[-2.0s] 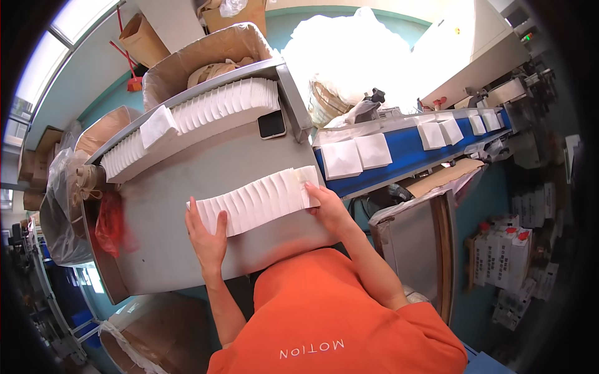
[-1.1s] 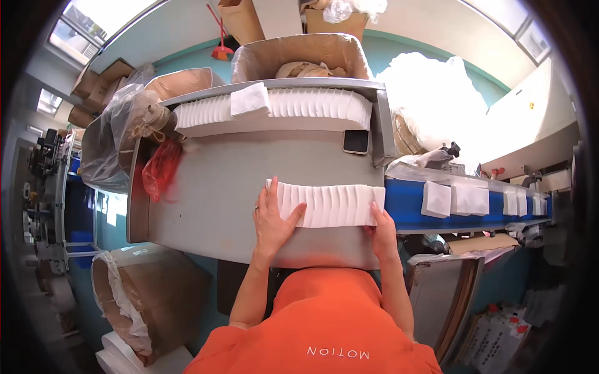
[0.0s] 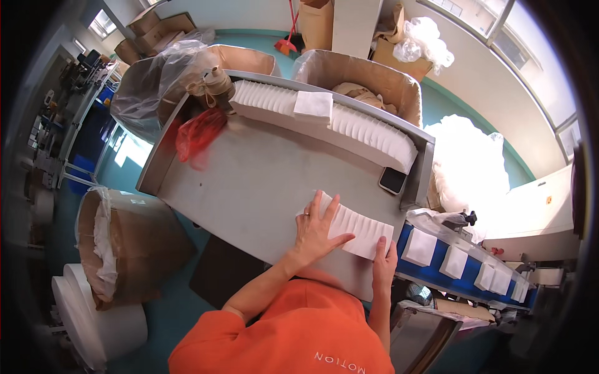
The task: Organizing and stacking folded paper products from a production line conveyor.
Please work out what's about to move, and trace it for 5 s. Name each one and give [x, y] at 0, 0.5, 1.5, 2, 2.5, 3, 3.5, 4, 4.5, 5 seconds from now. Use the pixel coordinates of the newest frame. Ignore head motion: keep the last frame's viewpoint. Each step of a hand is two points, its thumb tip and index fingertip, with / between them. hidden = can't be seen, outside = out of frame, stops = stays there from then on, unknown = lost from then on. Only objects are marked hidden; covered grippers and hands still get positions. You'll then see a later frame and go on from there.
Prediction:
row of folded white napkins: [351, 227] [354, 233] [350, 229] [353, 232] [352, 228] [351, 229] [355, 235] [360, 233] [373, 241] [378, 244]
left hand: [350, 236]/[334, 198] [353, 243]/[342, 204] [359, 248]/[354, 210] [362, 255]/[361, 215] [360, 250]/[363, 214] [363, 250]/[363, 214] [365, 252]/[369, 220] [361, 241]/[342, 204] [372, 263]/[369, 218] [376, 258]/[368, 217]
right hand: [381, 239]/[379, 239] [387, 244]/[384, 243] [386, 256]/[382, 251] [376, 245]/[368, 243] [379, 258]/[374, 256] [374, 253]/[369, 251] [383, 251]/[374, 247] [382, 244]/[374, 239] [384, 244]/[380, 242] [398, 245]/[386, 243]

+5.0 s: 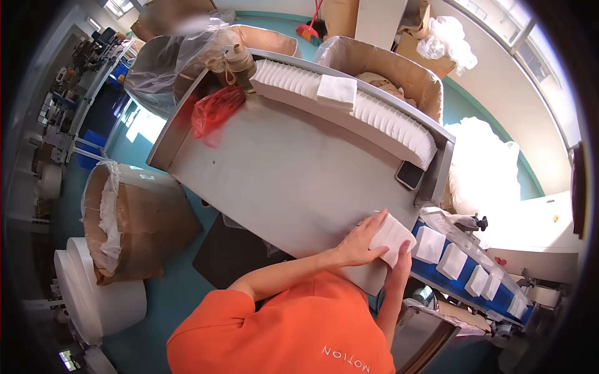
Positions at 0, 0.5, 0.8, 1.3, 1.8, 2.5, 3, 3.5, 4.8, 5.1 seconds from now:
row of folded white napkins: [390, 237] [380, 229] [381, 239] [377, 233] [377, 230] [378, 236] [384, 221] hidden hidden hidden
left hand: [387, 252]/[383, 209] [378, 245]/[373, 202] [380, 247]/[376, 213] [379, 251]/[374, 213] [378, 249]/[375, 212] [378, 245]/[382, 218] [374, 236]/[387, 219] [423, 237]/[427, 239] outside outside
right hand: [409, 241]/[398, 237] [390, 252]/[388, 245] [410, 245]/[398, 239] [390, 252]/[386, 248] [389, 248]/[382, 241] [393, 239]/[383, 233] [426, 259]/[429, 255] [416, 277]/[421, 267] outside outside

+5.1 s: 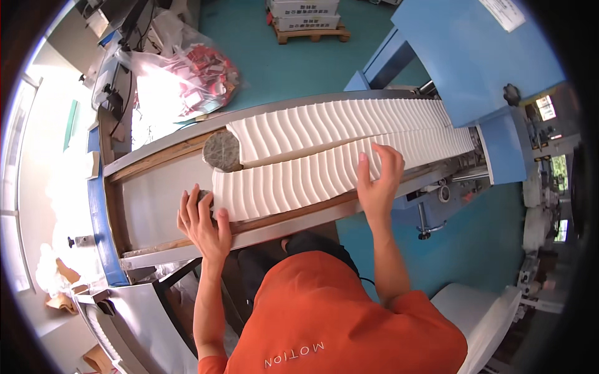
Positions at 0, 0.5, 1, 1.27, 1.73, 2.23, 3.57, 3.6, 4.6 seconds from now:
long row of folded white napkins: [304, 181] [321, 179] [296, 183] [276, 182] [144, 291] [165, 352] [155, 353] [152, 358] [162, 349]
tape-wrapped cylindrical weight: [200, 202] [189, 175] [189, 175] [189, 175] [189, 175] [189, 175] [189, 175] [189, 175] hidden
left hand: [226, 206]/[212, 194] [209, 186]/[209, 182] [191, 199]/[193, 194] [207, 211]/[193, 192] [153, 334]/[133, 321] [216, 367]/[221, 368] [187, 358]/[186, 349] [190, 360]/[188, 350] [138, 352]/[146, 364]
right hand: [362, 159]/[375, 147] [413, 157]/[422, 154] [383, 165]/[390, 163] [330, 182]/[352, 156] [176, 248]/[165, 187] [134, 337]/[119, 335] [181, 318]/[192, 295] [177, 335]/[193, 311] [166, 319]/[174, 300]

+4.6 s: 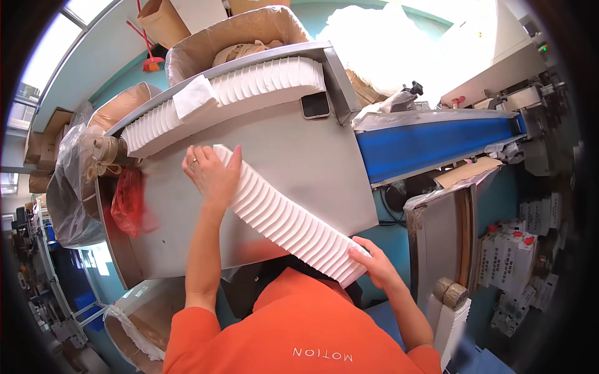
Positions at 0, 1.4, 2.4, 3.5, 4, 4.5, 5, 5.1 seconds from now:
long row of folded white napkins: [284, 223] [279, 198] [282, 195] [285, 192] [289, 191] [289, 190] stops
left hand: [238, 150]/[210, 154] [191, 218]/[165, 220] [204, 210]/[174, 206] [216, 202]/[185, 196] [224, 200]/[191, 192] [231, 196]/[198, 188] stops
right hand: [349, 249]/[351, 240] [354, 170]/[353, 169] [356, 170]/[353, 170] [354, 167]/[351, 168] [358, 165]/[353, 167] [355, 168]/[350, 169] [372, 173]/[369, 172] [364, 171]/[363, 172]

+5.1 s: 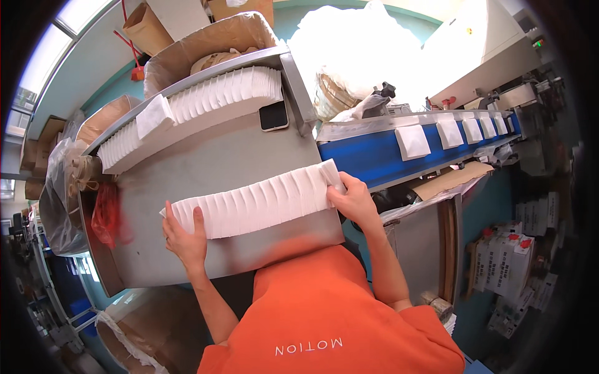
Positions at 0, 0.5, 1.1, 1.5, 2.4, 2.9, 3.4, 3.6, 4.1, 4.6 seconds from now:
long row of folded white napkins: [251, 206] [254, 203] [255, 206] [246, 208] [252, 204] [254, 205] [253, 200] [259, 201] [271, 202] [265, 203]
left hand: [197, 210]/[167, 202] [200, 207]/[169, 199] [203, 208]/[173, 197] [206, 208]/[175, 198] [219, 210]/[184, 196] [192, 204]/[191, 201] [219, 205]/[189, 190] [226, 205]/[196, 189] [234, 205]/[204, 188] [230, 206]/[199, 191]
right hand: [328, 185]/[330, 186] [337, 169]/[327, 172] [325, 180]/[321, 180] [324, 197]/[319, 192] [327, 191]/[323, 189] [313, 196]/[307, 193] [306, 183]/[298, 188] [308, 187]/[306, 188] [340, 176]/[333, 180] [313, 193]/[307, 193]

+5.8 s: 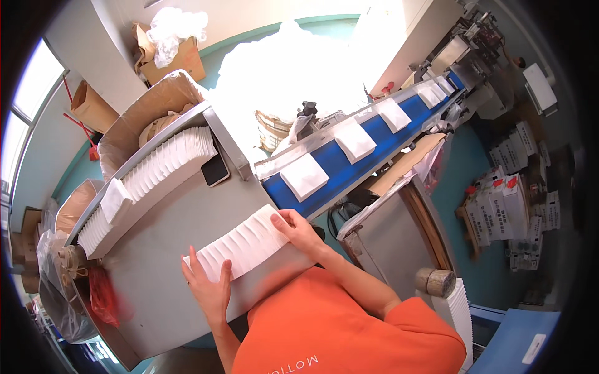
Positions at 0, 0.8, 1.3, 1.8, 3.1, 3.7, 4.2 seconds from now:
left hand: [228, 262]/[189, 248] [229, 262]/[191, 248] [240, 262]/[201, 248] [243, 262]/[205, 246] [254, 253]/[223, 234] [259, 254]/[229, 234] [250, 253]/[217, 237]
right hand: [274, 219]/[276, 216] [251, 234]/[252, 230] [245, 234]/[248, 231] [247, 238]/[252, 228] [282, 223]/[279, 224] [282, 218]/[277, 219] [281, 222]/[277, 224]

